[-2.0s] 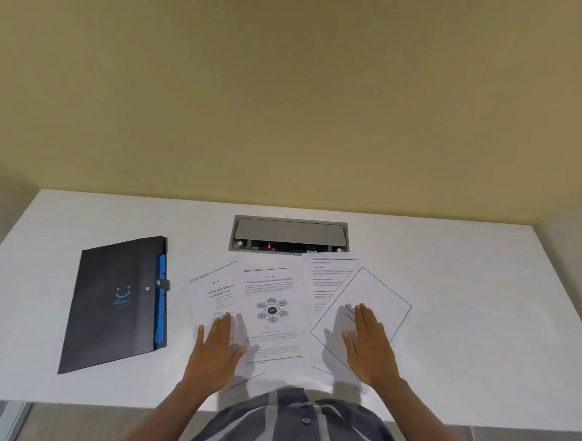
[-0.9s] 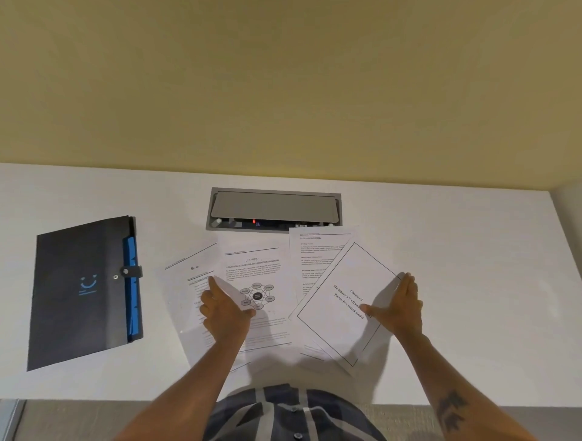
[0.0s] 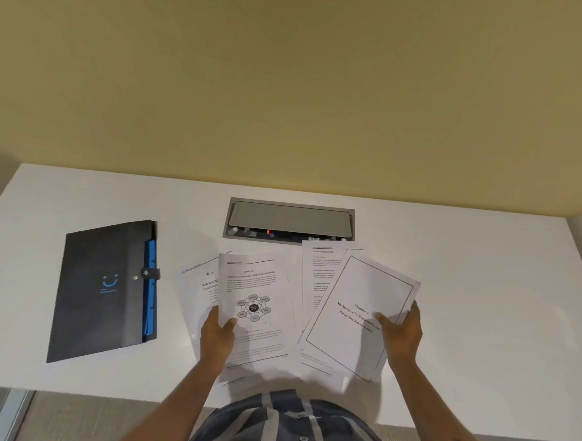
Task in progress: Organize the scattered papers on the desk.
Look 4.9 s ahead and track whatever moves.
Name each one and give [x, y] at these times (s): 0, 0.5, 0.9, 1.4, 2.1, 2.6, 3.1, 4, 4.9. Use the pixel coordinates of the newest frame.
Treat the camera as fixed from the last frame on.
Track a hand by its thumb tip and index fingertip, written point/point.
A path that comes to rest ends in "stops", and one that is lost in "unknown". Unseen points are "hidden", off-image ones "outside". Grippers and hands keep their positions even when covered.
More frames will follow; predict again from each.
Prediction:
bordered chapter title sheet: [358, 316] [339, 312] [273, 331] [248, 336] [246, 342] [237, 325] [245, 338] [245, 339] [257, 337]
sheet with bubble diagram: [254, 312] [248, 325] [219, 337] [202, 323] hidden hidden hidden hidden hidden
sheet with text paragraphs: [321, 273] [321, 273] [321, 273] [321, 273] [321, 273] [321, 273] [321, 273] [338, 290] [335, 314]
left hand: [235, 318]/[226, 308] [234, 331]/[224, 316] [215, 329]/[222, 328] [228, 338]/[224, 326] [217, 338]/[209, 318] [218, 333]/[210, 317] [210, 315]/[206, 300] [205, 325]/[203, 318] [219, 313]/[218, 303]
right hand: [375, 317]/[402, 301] [366, 299]/[374, 302] [295, 310]/[307, 290] [266, 317]/[274, 299] [277, 323]/[284, 305] [264, 326]/[269, 312] [273, 317]/[272, 308] [346, 283]/[365, 243] [350, 283]/[346, 274]

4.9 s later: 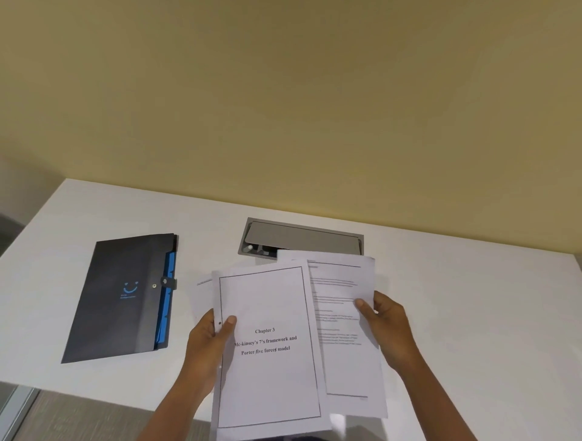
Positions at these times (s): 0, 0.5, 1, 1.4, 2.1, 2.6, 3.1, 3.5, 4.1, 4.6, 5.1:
bordered chapter title sheet: [267, 346] [274, 358] [247, 368] [234, 373] [236, 363] [248, 367] [243, 380] [213, 388] [185, 397] [185, 389] [184, 378]
sheet with spoked circle and figures: hidden [342, 312] [323, 340] [322, 341] [339, 344] [319, 350] hidden hidden hidden hidden hidden
sheet with headings and lists: [158, 402] [158, 402] [158, 402] [158, 402] [158, 402] [158, 402] [158, 402] [158, 402] [143, 345] [144, 344] [171, 367]
left hand: [233, 319]/[232, 310] [240, 331]/[236, 322] [207, 356]/[199, 354] [191, 368]/[185, 365] [193, 355]/[191, 351] [210, 348]/[211, 343] [205, 365]/[201, 367] [172, 394]/[171, 388] [143, 412]/[140, 409] [141, 402]/[139, 395] [140, 387]/[140, 377]
right hand: [358, 299]/[354, 290] [311, 326]/[299, 324] [336, 331]/[369, 291] [337, 333]/[367, 299] [371, 336]/[367, 330] [317, 329]/[308, 321] [268, 353]/[262, 343] [260, 319]/[270, 295] [252, 325]/[265, 274] [256, 330]/[267, 281] [276, 322]/[285, 304]

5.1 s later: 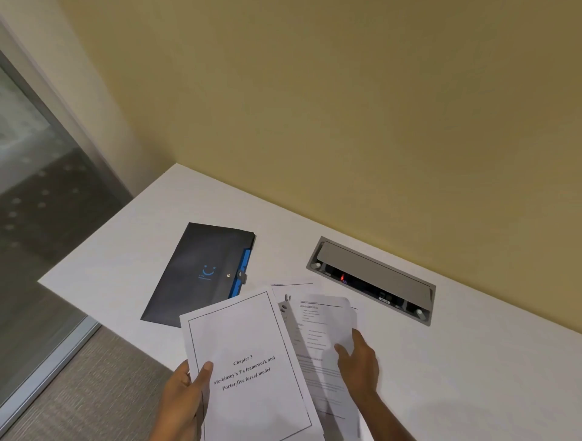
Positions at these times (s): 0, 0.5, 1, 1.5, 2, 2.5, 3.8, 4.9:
bordered chapter title sheet: [246, 371] [267, 360] [279, 374] [236, 392] [234, 396] [254, 381] [268, 371] [256, 364]
sheet with headings and lists: [326, 359] [346, 350] hidden hidden hidden hidden hidden hidden
sheet with printed table: [353, 342] [353, 342] [353, 342] [332, 350] [327, 351] [339, 360] hidden hidden
sheet with footprint pictures: [330, 347] [330, 347] [330, 347] [330, 347] [330, 347] [330, 347] [330, 347] [327, 330]
left hand: [209, 365]/[211, 356] [232, 342]/[234, 331] [242, 362]/[245, 354] [200, 386]/[194, 381] [197, 392]/[191, 385] [216, 375]/[217, 365] [233, 360]/[233, 348] [219, 359]/[220, 347]
right hand: [336, 347]/[347, 332] [346, 322]/[345, 313] [303, 352]/[300, 338] [334, 344]/[360, 305] [333, 353]/[356, 313] [369, 349]/[369, 343] [321, 324]/[315, 327] [330, 335]/[335, 324]

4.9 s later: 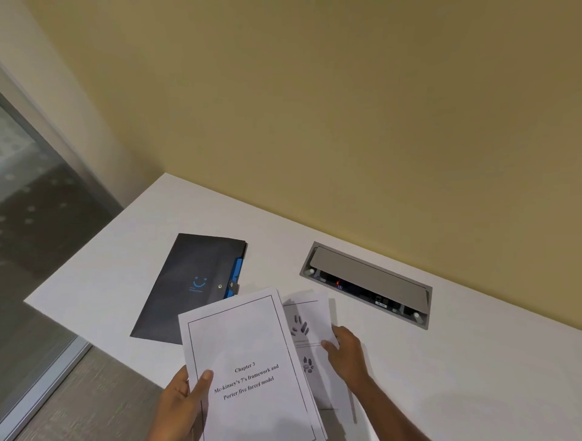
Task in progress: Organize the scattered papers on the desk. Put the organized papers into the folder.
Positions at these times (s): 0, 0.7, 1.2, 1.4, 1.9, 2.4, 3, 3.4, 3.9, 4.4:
bordered chapter title sheet: [248, 379] [290, 384] [316, 374] [336, 350] [355, 352] [353, 350] [338, 366] [351, 392] [352, 391] [362, 394]
left hand: [209, 376]/[211, 363] [250, 367]/[250, 359] [277, 349]/[278, 339] [304, 335]/[301, 323] [321, 340]/[322, 320] [318, 344]/[319, 327] [292, 338]/[295, 328] [227, 320]/[216, 316] [220, 324]/[199, 299] [204, 311]/[199, 288]
right hand: [325, 344]/[330, 332] [326, 360]/[319, 350] [350, 354]/[350, 346] [374, 351]/[372, 339] [383, 365]/[391, 349] [373, 370]/[380, 358] [365, 375]/[366, 360] [375, 411]/[380, 401] [378, 413]/[382, 412] [387, 416]/[390, 414]

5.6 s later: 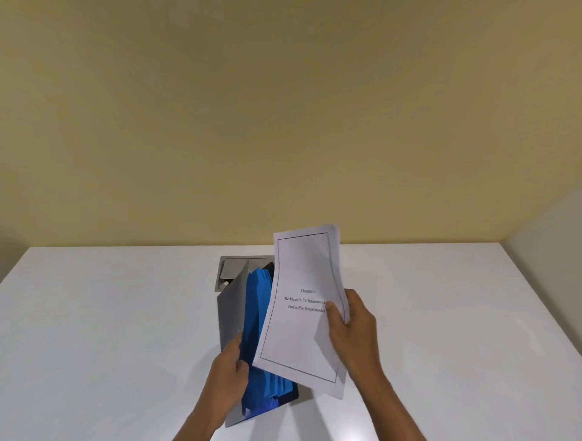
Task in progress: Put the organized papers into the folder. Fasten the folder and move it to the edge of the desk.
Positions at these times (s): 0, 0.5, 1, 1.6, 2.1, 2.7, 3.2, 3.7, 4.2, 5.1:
black folder with blue smiley: [253, 344] [245, 347] [254, 344] [254, 339] [260, 348] [259, 351] [257, 350] [257, 349] [258, 346] [185, 354]
bordered chapter title sheet: [303, 307] [282, 333] [269, 335] [263, 320] hidden hidden hidden hidden hidden hidden
left hand: [238, 358]/[240, 330] [249, 358]/[247, 331] [252, 354]/[242, 333] [255, 351]/[251, 328] [283, 356]/[279, 340] [288, 401]/[281, 359] [271, 409]/[269, 361] [275, 403]/[270, 362] [212, 369]/[217, 352] [134, 383]/[152, 374]
right hand: [331, 303]/[329, 296] [298, 318]/[299, 314] [270, 319]/[275, 308] [261, 332]/[266, 322] [281, 334]/[281, 336] [314, 352]/[309, 352] [290, 348]/[292, 346] [291, 342]/[294, 342] [295, 356]/[304, 354] [236, 359]/[231, 351]

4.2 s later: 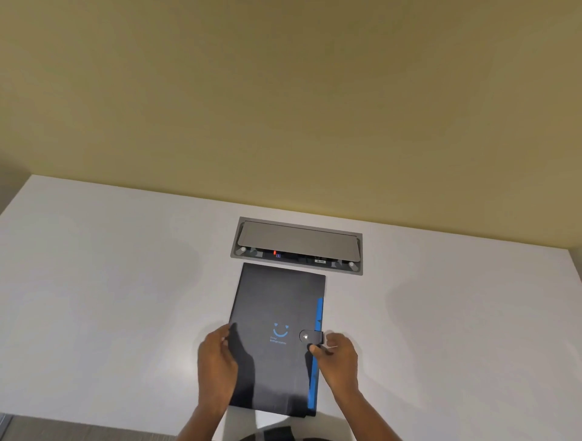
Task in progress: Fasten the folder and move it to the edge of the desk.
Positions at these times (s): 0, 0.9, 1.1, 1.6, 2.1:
black folder with blue smiley: [276, 337] [200, 335] [170, 315] [176, 255] [182, 245]
left hand: [222, 346]/[229, 329] [139, 349]/[159, 342] [109, 330]/[123, 336] [129, 255]/[138, 267] [136, 244]/[138, 259]
right hand: [312, 346]/[321, 344] [249, 341]/[245, 333] [216, 316]/[214, 311] [208, 264]/[210, 259] [208, 257]/[222, 249]

